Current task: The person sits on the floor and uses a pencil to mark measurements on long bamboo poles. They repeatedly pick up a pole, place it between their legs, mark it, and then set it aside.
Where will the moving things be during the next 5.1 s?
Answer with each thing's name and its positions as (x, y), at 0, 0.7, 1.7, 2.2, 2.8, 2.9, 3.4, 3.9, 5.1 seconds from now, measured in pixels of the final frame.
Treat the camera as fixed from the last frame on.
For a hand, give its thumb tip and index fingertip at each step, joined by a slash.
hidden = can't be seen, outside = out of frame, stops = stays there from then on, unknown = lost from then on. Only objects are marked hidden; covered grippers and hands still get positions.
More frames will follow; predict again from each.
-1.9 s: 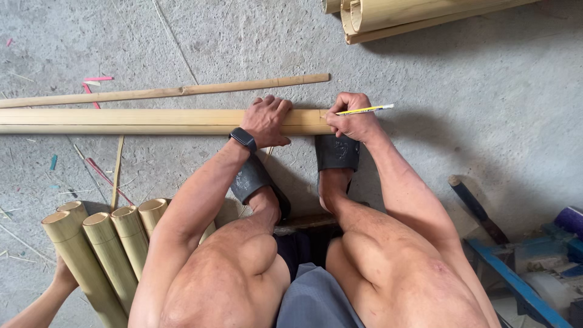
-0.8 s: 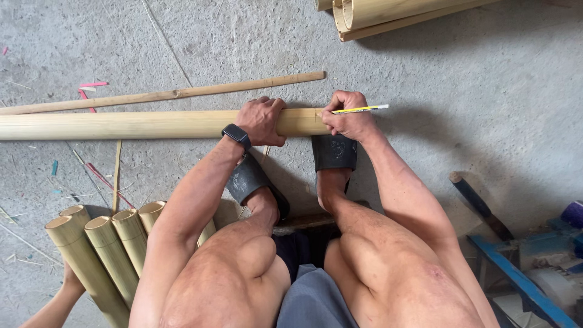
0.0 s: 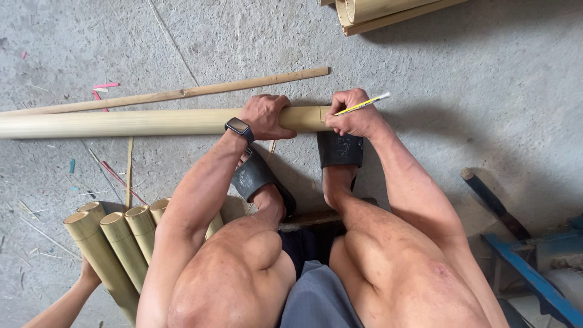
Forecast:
yellow pencil: (361, 105) (364, 104) (360, 109) (366, 126) (318, 136) (320, 138) (336, 121) (373, 110) (425, 27)
greenish bamboo pole: (159, 122) (157, 122) (158, 118) (120, 143) outside outside (110, 319) stops
tan bamboo pole: hidden hidden hidden hidden hidden hidden hidden outside (321, 31)
left hand: (293, 134)/(285, 107) (292, 133)/(287, 104) (292, 131)/(287, 102) (273, 136)/(275, 115) (116, 262)/(85, 259) (125, 271)/(94, 272) (132, 166)/(85, 143) (455, 9)/outside (218, 115)/(188, 69)
right hand: (327, 119)/(336, 120) (329, 112)/(336, 112) (328, 120)/(337, 120) (327, 108)/(334, 111) (281, 132)/(288, 132) (284, 135)/(291, 135) (310, 108)/(307, 121) (360, 99)/(347, 108) (394, 26)/(362, 34)

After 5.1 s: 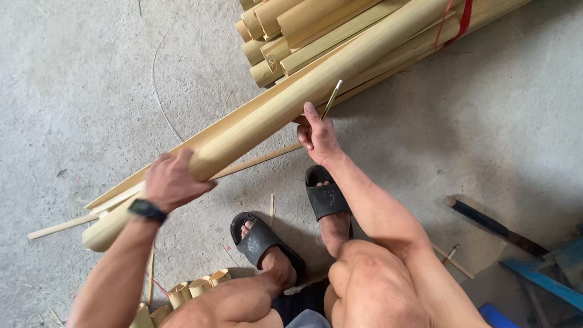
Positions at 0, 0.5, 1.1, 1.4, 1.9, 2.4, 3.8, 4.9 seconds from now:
yellow pencil: (332, 100) (327, 150) (270, 153) (280, 164) (271, 167) (312, 181) (296, 209) (287, 200)
tan bamboo pole: (269, 117) (231, 168) (63, 189) (44, 232) (195, 226) (242, 218) (217, 236) (228, 219)
split pale bamboo pole: (246, 111) (281, 107) stops
thin brown bamboo measuring stick: (219, 173) (219, 173) (179, 186) (192, 197) (183, 202) (195, 221) (192, 237) (204, 219)
left hand: (210, 185)/(188, 158) (154, 255)/(138, 235) (118, 194)/(112, 177) (81, 210)/(71, 215) (205, 212)/(215, 210) (255, 210)/(267, 221) (109, 235)/(84, 244) (114, 226)/(80, 237)
right hand: (309, 104)/(296, 113) (303, 142)/(303, 156) (281, 156)/(277, 144) (295, 168)/(289, 159) (284, 170)/(274, 161) (313, 194)/(311, 179) (295, 217)/(295, 206) (290, 204)/(287, 197)

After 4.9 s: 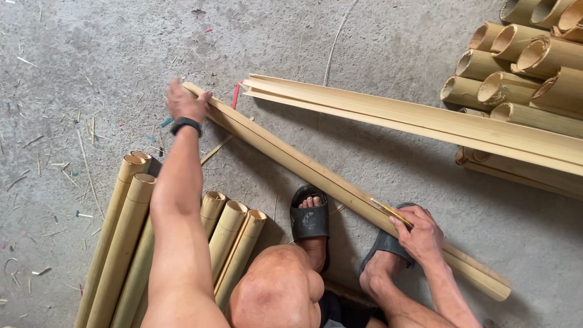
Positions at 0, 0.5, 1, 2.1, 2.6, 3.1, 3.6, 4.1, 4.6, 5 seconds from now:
yellow pencil: (392, 213) (387, 205) (468, 220) (433, 214) (447, 216) (440, 210) (437, 209) (437, 210) (437, 218) (436, 216)
tan bamboo pole: (332, 187) (325, 178) (259, 138) (250, 137) (269, 136) (270, 141) stops
thin brown bamboo measuring stick: (332, 179) (354, 171) (299, 137) (292, 135) (373, 129) stops
left hand: (210, 95)/(176, 80) (347, 198)/(358, 185) (273, 157)/(288, 137) (273, 159)/(287, 138) (348, 199)/(357, 176) (354, 198)/(370, 182) (352, 198)/(370, 181) (352, 195)/(370, 177) stops
right hand: (392, 220)/(393, 210) (386, 213)/(391, 207) (446, 203)/(424, 208) (404, 201)/(409, 205) (411, 197)/(416, 199) (407, 202)/(411, 204) stops

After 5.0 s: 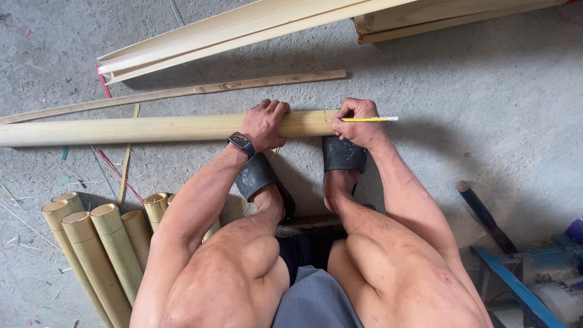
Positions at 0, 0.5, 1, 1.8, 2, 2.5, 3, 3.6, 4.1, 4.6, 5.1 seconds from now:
yellow pencil: (366, 119) (367, 117) (370, 115) (369, 119) (369, 122) (367, 120) (365, 123) (371, 129) (363, 137) (347, 141) (346, 138)
tan bamboo pole: (162, 129) (163, 128) (163, 126) (164, 120) (165, 117) (165, 116) (163, 111) (135, 111) outside (117, 312) (95, 316)
left hand: (282, 138)/(285, 111) (284, 134)/(286, 108) (284, 137)/(287, 107) (287, 138)/(286, 110) (289, 139)/(289, 107) (286, 136)/(286, 109) (286, 134)/(287, 107) (289, 135)/(284, 101) (166, 150)/(150, 140) (165, 242)/(142, 249) (232, 103)/(209, 67)
right hand: (332, 122)/(339, 122) (332, 120)/(339, 120) (334, 119)/(341, 119) (335, 123)/(341, 124) (335, 124)/(341, 125) (332, 125)/(340, 126) (334, 128)/(338, 129) (336, 114)/(340, 118) (324, 114)/(331, 117) (310, 130)/(317, 131) (324, 123)/(320, 132)

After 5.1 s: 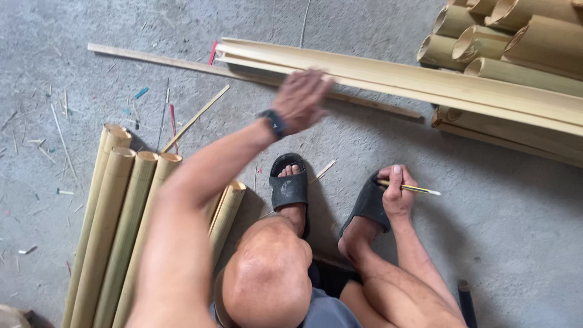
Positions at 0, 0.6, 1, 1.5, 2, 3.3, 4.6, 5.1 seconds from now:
yellow pencil: (408, 188) (415, 186) (409, 158) (375, 126) (383, 171) (390, 155) (538, 196) (416, 164)
split pale bamboo pole: (414, 84) (365, 127) (363, 137) (354, 148) (356, 142) (346, 141) (337, 137) (244, 108)
thin brown bamboo measuring stick: (255, 78) (255, 78) (255, 78) (275, 89) (323, 134) (336, 141) (349, 138) (253, 106)
left hand: (327, 113)/(331, 77) (331, 121)/(334, 112) (336, 140)/(344, 107) (222, 99)/(188, 84) (215, 97)/(193, 83) (200, 87)/(183, 79) (339, 142)/(354, 122) (340, 155)/(364, 130)
right hand: (397, 166)/(385, 172) (393, 175)/(382, 185) (399, 149)/(390, 149) (388, 133)/(390, 124) (398, 176)/(386, 161) (396, 163)/(396, 151) (509, 191)/(513, 197) (399, 161)/(403, 173)

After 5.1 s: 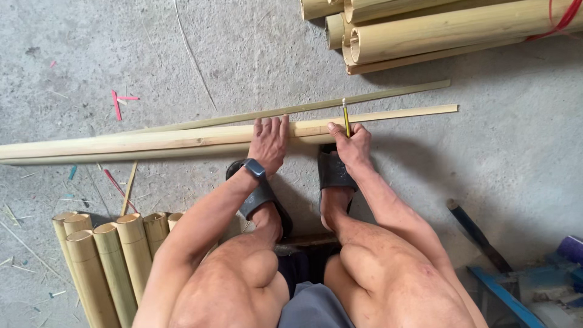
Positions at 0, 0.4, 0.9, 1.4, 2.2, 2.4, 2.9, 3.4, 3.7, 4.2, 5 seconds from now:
yellow pencil: (346, 118) (388, 129) (356, 130) (353, 128) (363, 138) (357, 137) (354, 129) (355, 130) (355, 131) (348, 138) (364, 116)
split pale bamboo pole: (169, 146) (172, 147) (171, 146) (170, 146) (168, 154) (169, 148) (172, 146) (171, 147) (172, 145) (171, 140) (92, 202)
thin brown bamboo measuring stick: (169, 143) (174, 147) (170, 149) (168, 150) (168, 145) (174, 131) stops
left hand: (275, 145)/(282, 112) (282, 149)/(282, 131) (282, 151)/(284, 129) (281, 152)/(284, 129) (288, 142)/(288, 131) (287, 149)/(287, 134) (291, 159)/(295, 138) (291, 159)/(295, 137) (290, 159)/(294, 136) (290, 154)/(293, 129) (185, 149)/(176, 131)
right hand: (329, 123)/(340, 133) (368, 118)/(350, 134) (325, 137)/(331, 137) (324, 135)/(331, 135) (327, 141)/(333, 143) (325, 139)/(331, 140) (325, 136)/(331, 136) (325, 140)/(332, 141) (326, 143)/(332, 144) (324, 149)/(330, 149) (345, 112)/(336, 124)

